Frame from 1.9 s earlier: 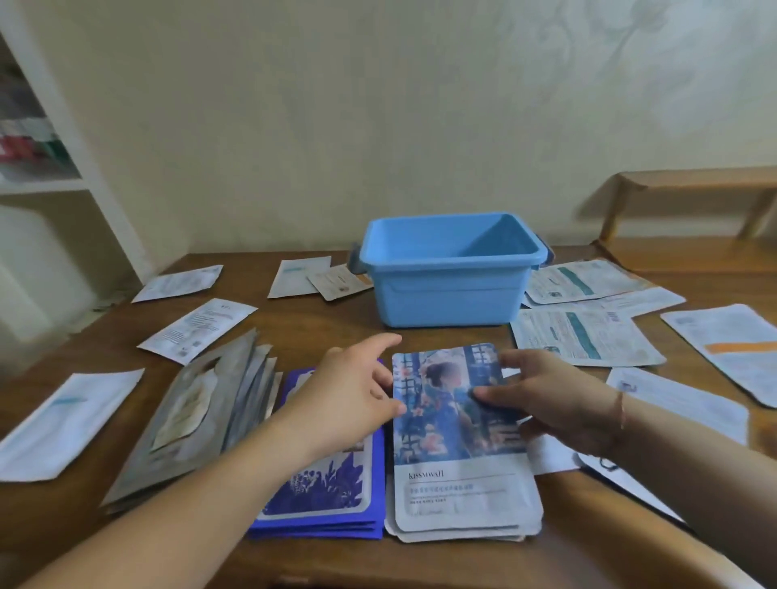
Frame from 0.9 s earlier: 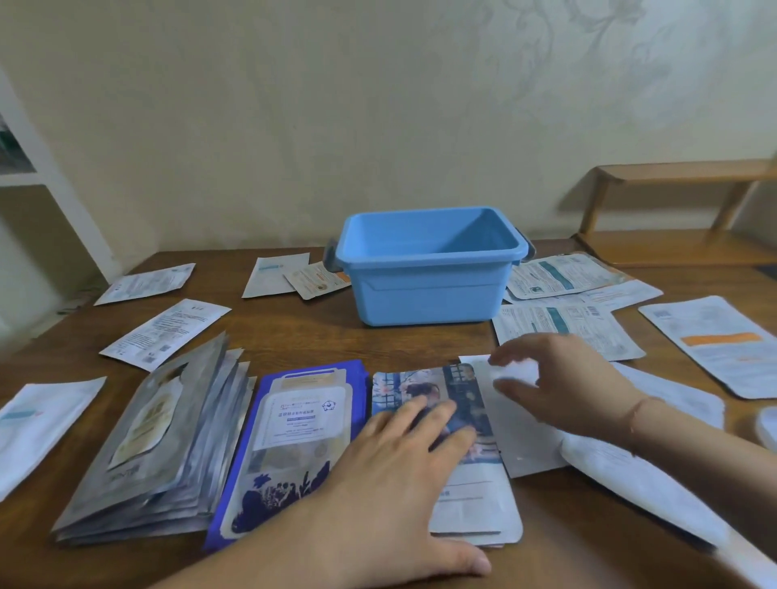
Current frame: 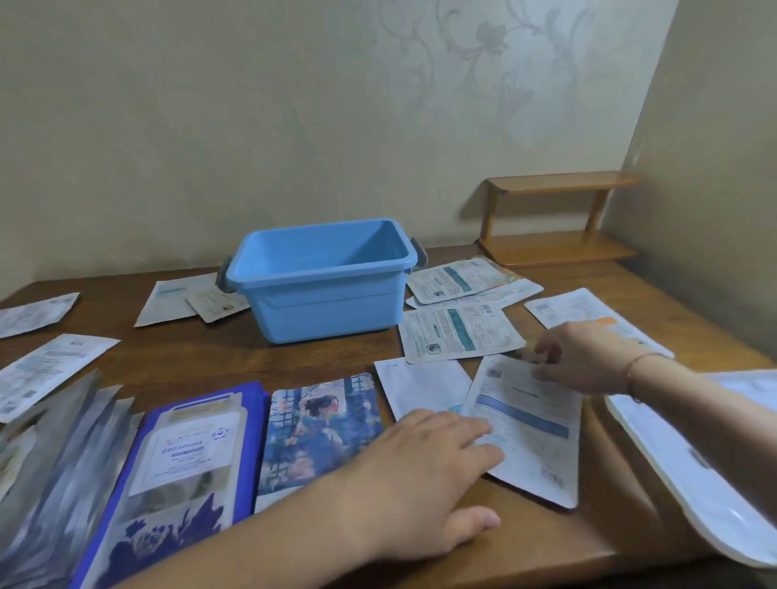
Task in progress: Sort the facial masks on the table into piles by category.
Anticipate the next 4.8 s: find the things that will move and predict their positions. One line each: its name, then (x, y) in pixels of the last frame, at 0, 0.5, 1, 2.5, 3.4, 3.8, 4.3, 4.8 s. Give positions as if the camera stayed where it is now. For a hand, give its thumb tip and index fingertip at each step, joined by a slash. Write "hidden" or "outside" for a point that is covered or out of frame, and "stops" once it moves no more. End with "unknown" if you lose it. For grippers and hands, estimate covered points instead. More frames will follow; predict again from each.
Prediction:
blue illustrated mask packet: (524, 423) (540, 439) (445, 340) (331, 467) (335, 461) (335, 461) (335, 461) hidden
green illustrated mask packet: (459, 330) (459, 330) (459, 330) (459, 330) (457, 330) (484, 305) (423, 359) (349, 451)
left hand: (502, 506)/(508, 438) (572, 528)/(532, 422) (427, 345)/(433, 349) (359, 387)/(352, 376) (454, 347)/(437, 325) (448, 304)/(438, 285) (370, 308)/(370, 287) (299, 373)/(306, 370)
right hand: (527, 367)/(537, 368) (553, 384)/(523, 358) (528, 267)/(512, 264) (338, 541)/(360, 450) (482, 341)/(475, 329) (547, 280)/(540, 288) (454, 347)/(445, 336) (361, 456)/(365, 399)

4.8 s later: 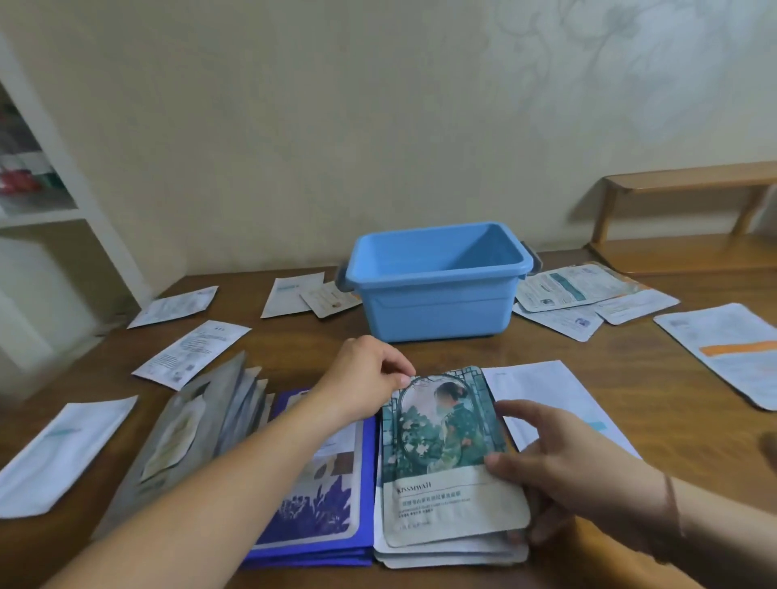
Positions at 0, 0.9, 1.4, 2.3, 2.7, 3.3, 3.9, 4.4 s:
green illustrated mask packet: (447, 455) (429, 434) (429, 434) (429, 434) hidden hidden hidden hidden
green illustrated mask packet: (566, 287) (566, 287) (566, 289) (479, 422) (445, 450) (438, 453) stops
orange illustrated mask packet: (631, 299) (631, 299) (631, 299) (631, 299) (631, 299) (631, 299) (595, 294) (651, 293)
left hand: (410, 373)/(417, 370) (539, 340)/(530, 323) (571, 337)/(543, 289) (439, 339)/(428, 310) (404, 379)/(412, 364) (540, 341)/(535, 328) (619, 325)/(601, 302) (618, 295)/(586, 287)
right hand: (482, 464)/(481, 406) (578, 305)/(566, 291) (582, 305)/(579, 304) (528, 377)/(518, 364) (476, 410)/(488, 356) (589, 337)/(584, 328) (634, 284)/(644, 284) (691, 275)/(690, 281)

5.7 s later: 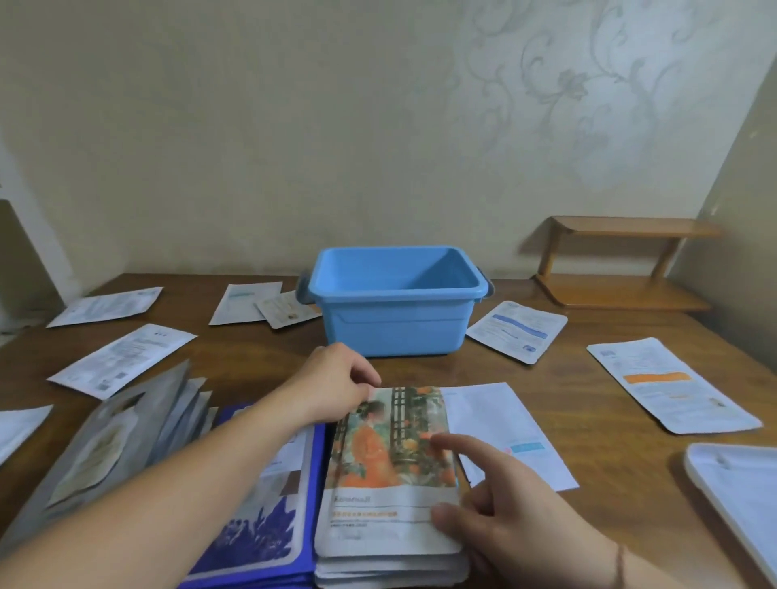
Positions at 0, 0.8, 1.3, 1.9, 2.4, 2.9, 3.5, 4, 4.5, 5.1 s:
blue illustrated mask packet: (517, 330) (533, 319) (576, 356) (393, 453) (400, 474) (357, 403) (357, 403) hidden hidden hidden
orange illustrated mask packet: (288, 310) (288, 310) (288, 310) (288, 310) (288, 310) (288, 310) (298, 307) (225, 340) (182, 342) (132, 305)
left hand: (374, 383)/(383, 382) (518, 352)/(516, 320) (538, 345)/(541, 349) (352, 410)/(351, 353) (361, 421)/(360, 381) (284, 340)/(264, 330) (273, 320)/(267, 328) (177, 351)/(164, 362) (159, 358)/(171, 322) (99, 316)/(116, 311)
right hand: (427, 507)/(418, 438) (537, 350)/(543, 350) (581, 258)/(579, 272) (405, 405)/(418, 353) (407, 431)/(414, 369) (391, 366)/(398, 352) (312, 356)/(316, 354) (227, 355)/(233, 340) (219, 352)/(203, 331) (122, 273)/(130, 267)

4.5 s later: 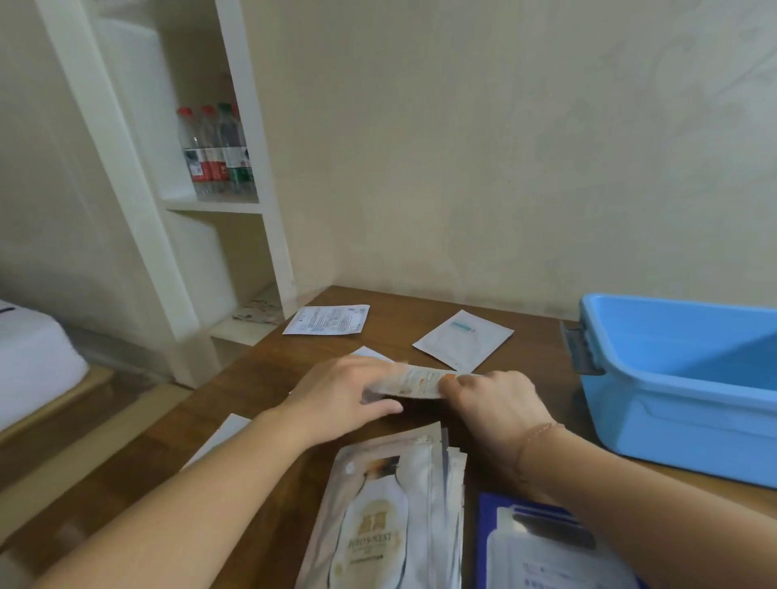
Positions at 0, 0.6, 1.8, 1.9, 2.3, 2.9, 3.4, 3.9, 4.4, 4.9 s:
orange illustrated mask packet: (413, 383) (393, 345) outside outside outside outside outside outside hidden hidden
left hand: (399, 402)/(410, 361) (381, 363)/(390, 357) unknown
right hand: (458, 407)/(439, 376) (409, 318)/(410, 309) outside outside outside outside outside unknown

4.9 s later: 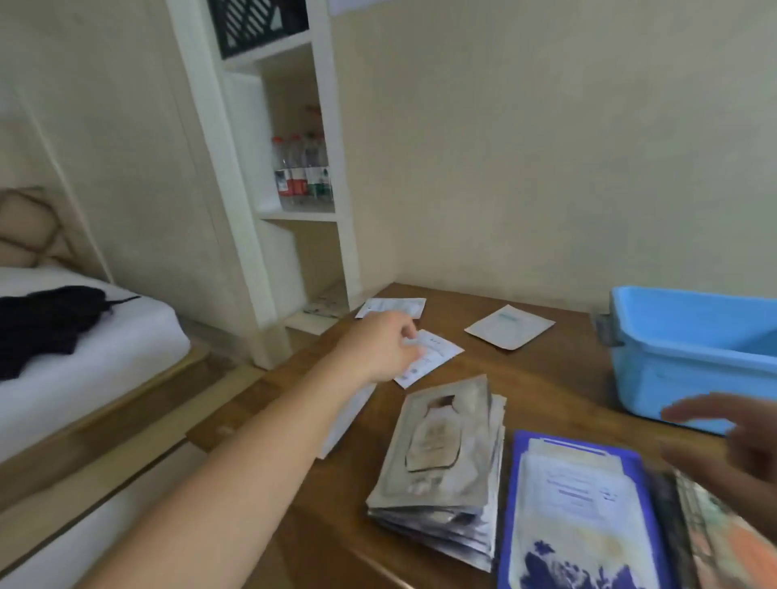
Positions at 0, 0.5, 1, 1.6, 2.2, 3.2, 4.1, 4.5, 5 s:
white sachet with teal label: (348, 415) (304, 416) (411, 366) outside outside outside outside hidden hidden
left hand: (424, 350)/(413, 344) (321, 414)/(287, 420) (411, 358)/(385, 329) outside outside outside outside outside outside

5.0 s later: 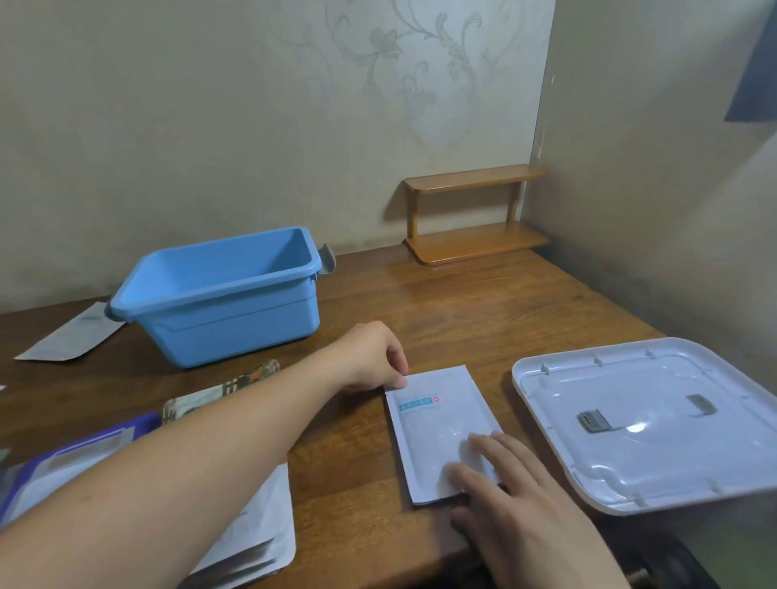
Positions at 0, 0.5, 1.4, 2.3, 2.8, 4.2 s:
white sachet with teal label: (447, 431) (394, 431) hidden hidden hidden hidden
white sachet with teal label: outside outside outside outside outside (409, 421)
left hand: (408, 378)/(409, 373) (357, 386)/(357, 382) outside outside outside (362, 552)/(345, 472)
right hand: (457, 522)/(452, 495) (413, 508)/(401, 476) outside outside outside (385, 364)/(389, 360)

